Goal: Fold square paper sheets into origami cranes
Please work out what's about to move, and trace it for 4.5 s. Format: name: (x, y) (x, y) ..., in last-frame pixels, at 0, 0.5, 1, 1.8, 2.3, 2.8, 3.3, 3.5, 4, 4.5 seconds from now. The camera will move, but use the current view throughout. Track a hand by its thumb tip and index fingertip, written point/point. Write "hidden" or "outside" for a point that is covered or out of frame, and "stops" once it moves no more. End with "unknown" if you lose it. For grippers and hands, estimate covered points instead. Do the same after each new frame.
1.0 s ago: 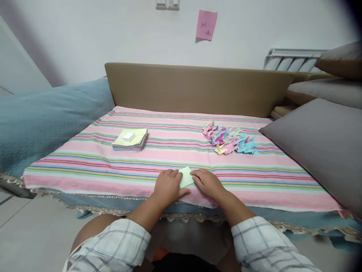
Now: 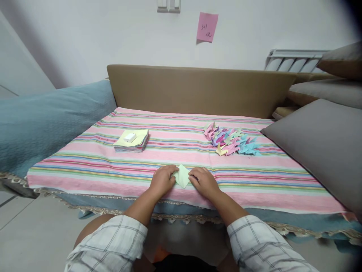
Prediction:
left hand: (173, 177)/(179, 169) (178, 176)/(177, 173) (179, 179)/(183, 174) (180, 175)/(183, 173) (183, 176)/(185, 171) (185, 194)/(184, 176) (186, 190)/(186, 180) (186, 190)/(185, 181) (186, 191)/(185, 181) (185, 185)/(185, 180)

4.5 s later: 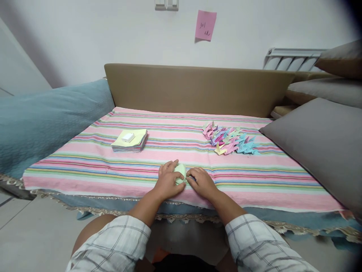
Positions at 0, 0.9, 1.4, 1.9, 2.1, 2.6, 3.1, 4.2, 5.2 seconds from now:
left hand: (184, 185)/(183, 181) (183, 183)/(184, 175) (185, 182)/(184, 168) (186, 183)/(184, 170) (187, 183)/(185, 171) (187, 179)/(186, 172) (185, 178)/(184, 173) (183, 178)/(179, 178) (186, 188)/(183, 171)
right hand: (188, 178)/(186, 178) (188, 177)/(184, 174) (190, 177)/(185, 173) (191, 177)/(186, 174) (190, 177)/(187, 173) (195, 171)/(190, 167) (193, 169)/(192, 168) (191, 169)/(191, 170) (190, 175)/(184, 173)

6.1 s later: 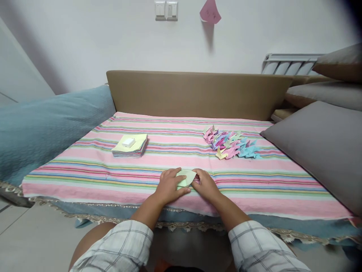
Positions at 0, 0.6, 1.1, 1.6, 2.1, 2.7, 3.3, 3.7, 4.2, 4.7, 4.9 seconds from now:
left hand: (190, 192)/(187, 177) (190, 189)/(187, 182) (187, 186)/(185, 187) (181, 182)/(178, 183) (180, 183)/(176, 184) (175, 183)/(173, 183) (173, 182)/(169, 183) (166, 179)/(165, 179) (185, 200)/(191, 188) stops
right hand: (194, 180)/(190, 174) (196, 184)/(191, 181) (191, 183)/(191, 184) (190, 183)/(192, 185) (187, 184)/(190, 185) (186, 184)/(189, 184) (187, 183)/(189, 184) (187, 183)/(189, 185) (189, 182)/(190, 183) (195, 183)/(196, 184) (195, 183)/(196, 184)

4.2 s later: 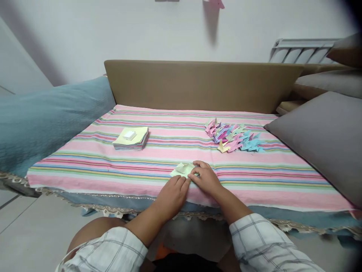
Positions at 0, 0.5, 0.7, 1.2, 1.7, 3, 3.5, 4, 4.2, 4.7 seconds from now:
left hand: (186, 191)/(192, 180) (186, 192)/(192, 181) (186, 192)/(192, 181) (186, 192)/(192, 180) (188, 190)/(193, 178) (187, 192)/(193, 180) (182, 196)/(185, 181) (176, 193)/(177, 179) (170, 187)/(169, 178) (186, 191)/(191, 183)
right hand: (190, 174)/(191, 175) (196, 175)/(196, 176) (196, 175)/(197, 177) (199, 175)/(201, 176) (194, 176)/(197, 164) (196, 175)/(198, 161) (196, 176)/(198, 163) (196, 176)/(197, 164) (196, 176)/(197, 164) (196, 173)/(195, 164)

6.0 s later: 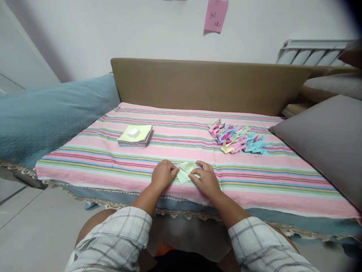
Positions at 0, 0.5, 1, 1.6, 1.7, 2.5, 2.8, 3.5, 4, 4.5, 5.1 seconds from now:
left hand: (178, 168)/(177, 172) (175, 169)/(174, 169) (190, 186)/(192, 179) (175, 173)/(181, 174) (175, 175)/(181, 173) (181, 175)/(181, 175) (181, 174)/(181, 175) (180, 172)/(177, 173) (182, 176)/(180, 172) (182, 178)/(184, 175) (183, 179)/(184, 177)
right hand: (190, 174)/(190, 174) (191, 175)/(190, 174) (193, 171)/(191, 171) (198, 171)/(194, 163) (197, 173)/(192, 163) (193, 175)/(190, 170) (193, 176)/(188, 173) (191, 175)/(190, 174) stops

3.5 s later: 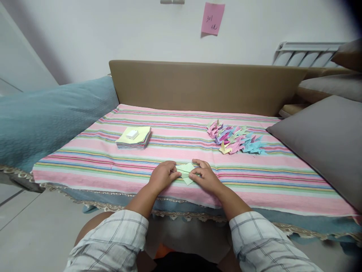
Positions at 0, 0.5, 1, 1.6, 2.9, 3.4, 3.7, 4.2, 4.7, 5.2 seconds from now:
left hand: (179, 174)/(176, 174) (182, 177)/(179, 174) (181, 179)/(183, 176) (182, 180)/(183, 178) (177, 173)/(176, 170) (176, 172)/(176, 170) (178, 176)/(181, 179) (181, 180)/(182, 181) (174, 170)/(172, 172) (174, 170)/(168, 173)
right hand: (190, 176)/(189, 175) (190, 174)/(190, 176) (190, 175)/(189, 176) (189, 176)/(190, 177) (188, 175)/(190, 176) (187, 176)/(181, 177) (189, 177)/(182, 179) (190, 178)/(183, 181) (191, 177)/(184, 179) (183, 174)/(184, 176)

